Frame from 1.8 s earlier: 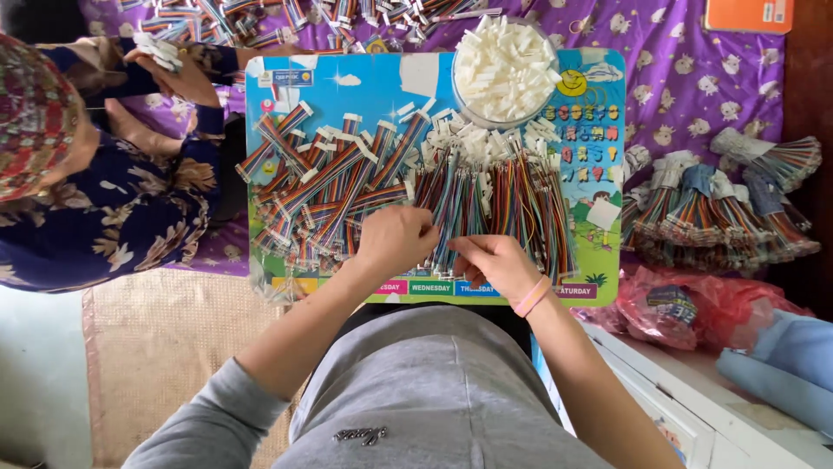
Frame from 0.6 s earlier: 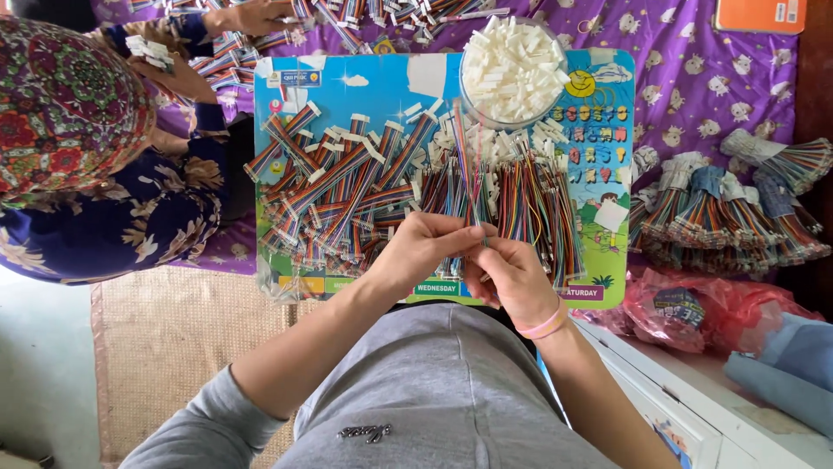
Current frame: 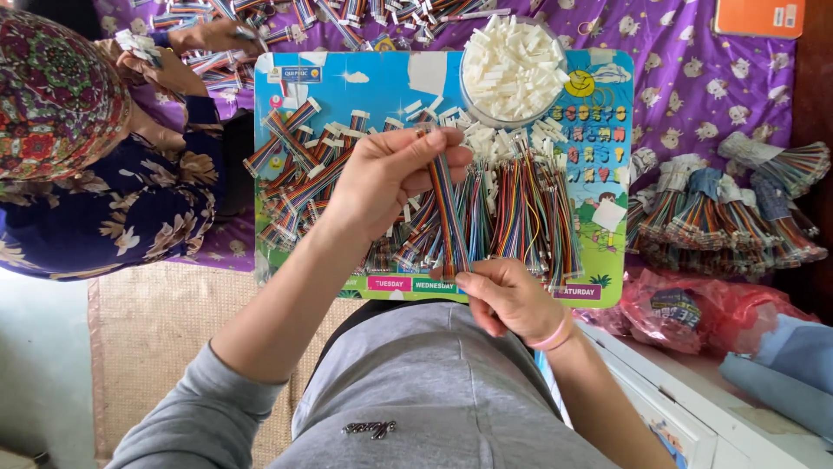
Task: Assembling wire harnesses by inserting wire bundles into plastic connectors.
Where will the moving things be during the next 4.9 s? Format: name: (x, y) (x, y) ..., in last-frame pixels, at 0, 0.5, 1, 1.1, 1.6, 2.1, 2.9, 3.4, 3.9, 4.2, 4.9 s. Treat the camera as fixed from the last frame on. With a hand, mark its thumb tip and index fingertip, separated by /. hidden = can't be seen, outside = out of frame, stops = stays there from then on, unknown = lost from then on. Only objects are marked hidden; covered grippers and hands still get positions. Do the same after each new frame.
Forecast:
multicolored wire bundle: (444, 202) (442, 264) (439, 268) (438, 262) (423, 284) (420, 289) (403, 275) stops
white plastic connector: hidden hidden hidden hidden (495, 254) (478, 259) (483, 266) stops
left hand: (441, 135)/(459, 142) (490, 233)/(487, 244) (487, 228)/(489, 236) (482, 227)/(489, 230) (479, 273)/(481, 275) (476, 280)/(483, 281) (460, 280)/(464, 284) (462, 279)/(470, 285) (463, 279)/(468, 286) (460, 277)/(464, 281) (461, 271)/(465, 281)
right hand: (456, 276)/(467, 314) (500, 194)/(482, 204) (499, 196)/(486, 205) (501, 195)/(481, 204) (492, 246)/(475, 206) (483, 273)/(474, 242) (494, 272)/(484, 259) (493, 271)/(482, 261) (487, 267)/(482, 256) stops

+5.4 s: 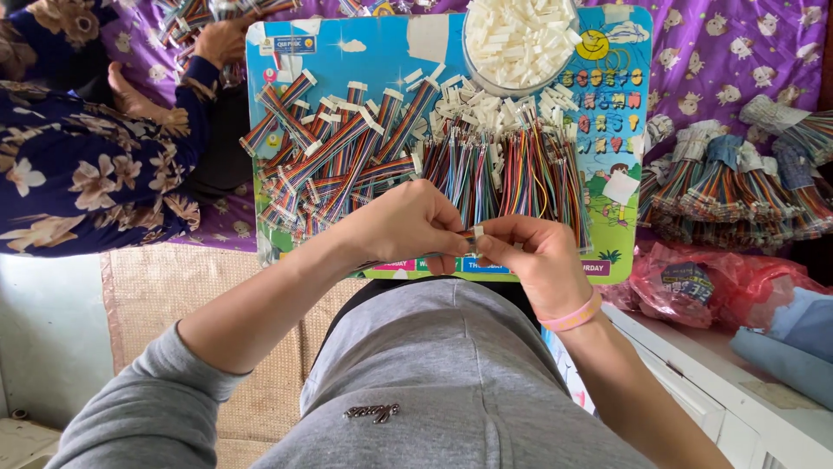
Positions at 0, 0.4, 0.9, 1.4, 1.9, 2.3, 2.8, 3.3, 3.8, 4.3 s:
multicolored wire bundle: (406, 253) (405, 249) (408, 231) (408, 230) hidden hidden hidden hidden hidden hidden
white plastic connector: (478, 236) (472, 237) (476, 217) (470, 211) hidden hidden hidden hidden hidden hidden
multicolored wire bundle: hidden hidden hidden hidden hidden hidden (472, 197) (470, 197) (484, 181) (463, 172)
left hand: (460, 249)/(460, 262) (448, 238)/(456, 256) (460, 225)/(453, 249) (455, 220)/(447, 239) (459, 232)/(437, 237) (453, 229)/(438, 240) (465, 220)/(454, 237) (466, 220)/(464, 233) (489, 232)/(506, 251) (478, 176)/(489, 186)
right hand: (476, 241)/(476, 232) (472, 240)/(470, 232) (476, 225)/(475, 214) (468, 219)/(468, 211) (505, 205)/(496, 207) (458, 229)/(456, 259) (480, 231)/(472, 250) (476, 237)/(481, 271) (484, 250)/(480, 260) (476, 254)/(477, 263)

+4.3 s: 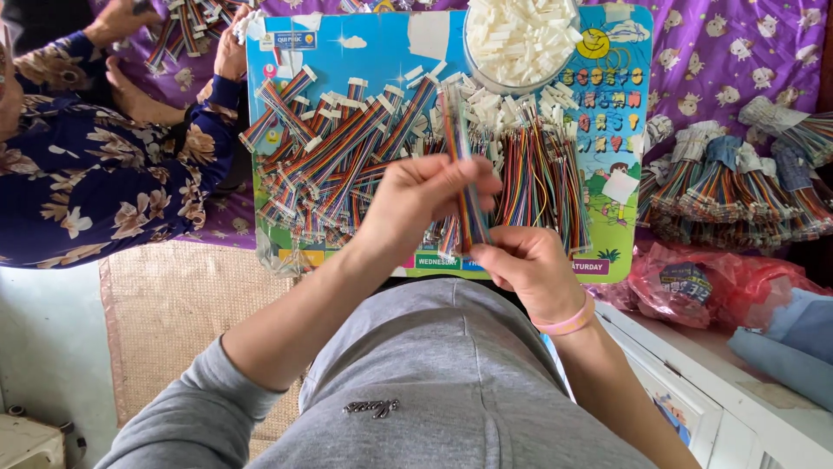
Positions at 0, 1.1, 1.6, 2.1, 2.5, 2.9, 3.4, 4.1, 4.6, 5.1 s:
multicolored wire bundle: (463, 169) (453, 253) (454, 252) (450, 246) (450, 250) (454, 252) (444, 245) (422, 255) (416, 256) (412, 255)
left hand: (479, 173)/(489, 183) (498, 222)/(494, 235) (494, 222)/(491, 241) (482, 215)/(483, 225) (484, 224)/(481, 232) (481, 229)/(478, 237) (487, 220)/(491, 225) (471, 247)/(475, 253) stops
right hand: (476, 252)/(476, 261) (486, 190)/(483, 187) (500, 185)/(485, 195) (510, 184)/(473, 190) (508, 187)/(497, 238) (508, 187)/(523, 261) (498, 184)/(476, 200) (494, 220)/(485, 209) (504, 235)/(490, 220) (505, 240)/(490, 223)

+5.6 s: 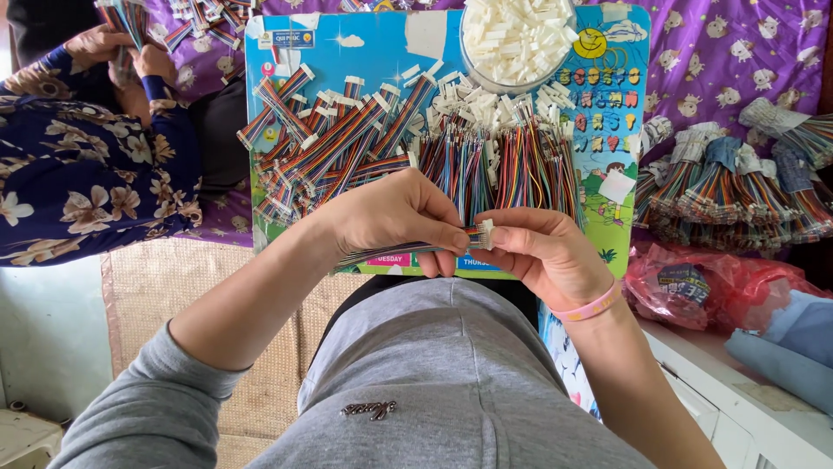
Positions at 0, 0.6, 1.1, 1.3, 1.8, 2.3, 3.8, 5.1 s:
white plastic connector: (487, 233) (480, 231) (475, 226) (475, 225) (470, 237) (465, 223) hidden hidden
left hand: (466, 248)/(466, 251) (457, 244)/(462, 251) (457, 241)/(459, 252) (457, 237)/(462, 254) (442, 236)/(447, 246) (448, 228)/(446, 252) (388, 168)/(378, 127) (440, 234)/(445, 223)
right hand: (494, 235)/(480, 218) (484, 233)/(473, 218) (475, 232)/(474, 224) (469, 231)/(468, 225) (468, 240)/(468, 232) (461, 228)/(460, 222) (510, 134)/(506, 119) (530, 13)/outside

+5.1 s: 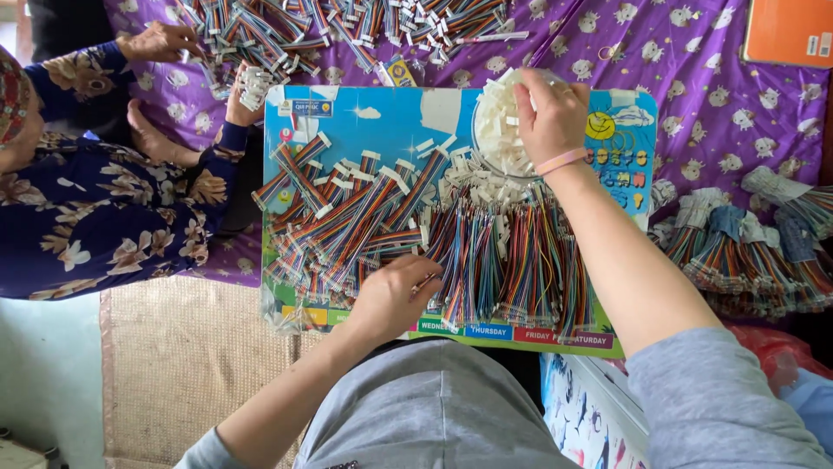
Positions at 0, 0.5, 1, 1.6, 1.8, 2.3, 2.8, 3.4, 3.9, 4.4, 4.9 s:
handful of white connectors: (536, 98) (559, 117) (543, 188) (504, 300) (510, 309) (506, 299) hidden hidden (509, 274) (503, 283) (510, 295)
multicolored wire bundle: hidden hidden hidden (452, 244) (457, 238) (448, 236) (454, 262) (441, 291) (426, 280) (425, 306) (417, 298)
left hand: (438, 284)/(443, 273) (456, 313)/(468, 307) (460, 284)/(452, 268) (445, 275)/(448, 271) (457, 268)/(462, 266) (464, 253)/(471, 264) (468, 220)/(475, 231) (480, 257)/(477, 271) (461, 251)/(465, 256) (471, 291)/(474, 294) (460, 287)/(463, 293)
right hand: (513, 84)/(516, 73) (583, 79)/(549, 94) (558, 153)/(539, 143) (465, 284)/(470, 302) (472, 289)/(475, 302) (461, 303)/(465, 303) (479, 288)/(476, 305) (483, 231)/(473, 241) (485, 224)/(460, 229) (473, 243)/(458, 239) (469, 271)/(448, 256)

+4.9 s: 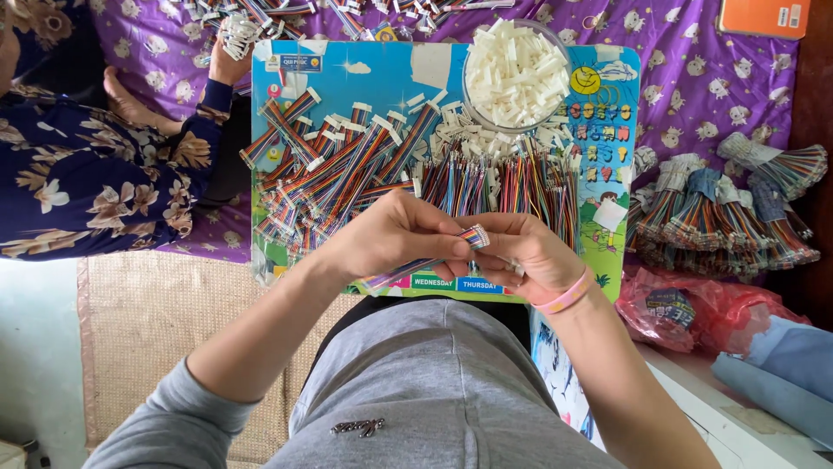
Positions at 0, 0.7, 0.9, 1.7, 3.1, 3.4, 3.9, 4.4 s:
handful of white connectors: (514, 266) (528, 265) (529, 267) (530, 274) (530, 276) (523, 260) (522, 259) (516, 261)
multicolored wire bundle: (423, 262) (396, 259) (396, 259) (393, 266) (397, 276) (396, 276) (396, 277) (398, 270)
white plastic connector: (473, 226) (476, 241) (476, 242) (476, 249) (478, 268) (477, 259) (477, 254) (473, 253)
left hand: (467, 252)/(469, 258) (457, 262)/(458, 261) (459, 261)/(462, 261) (457, 265)/(464, 263) (458, 278)/(468, 278) (458, 270)/(468, 275) (458, 265)/(466, 271) (453, 262)/(458, 281)
right hand: (474, 240)/(454, 225) (486, 248)/(474, 232) (488, 248)/(475, 234) (484, 256)/(473, 240) (484, 274)/(479, 260) (481, 265)/(481, 256) stops

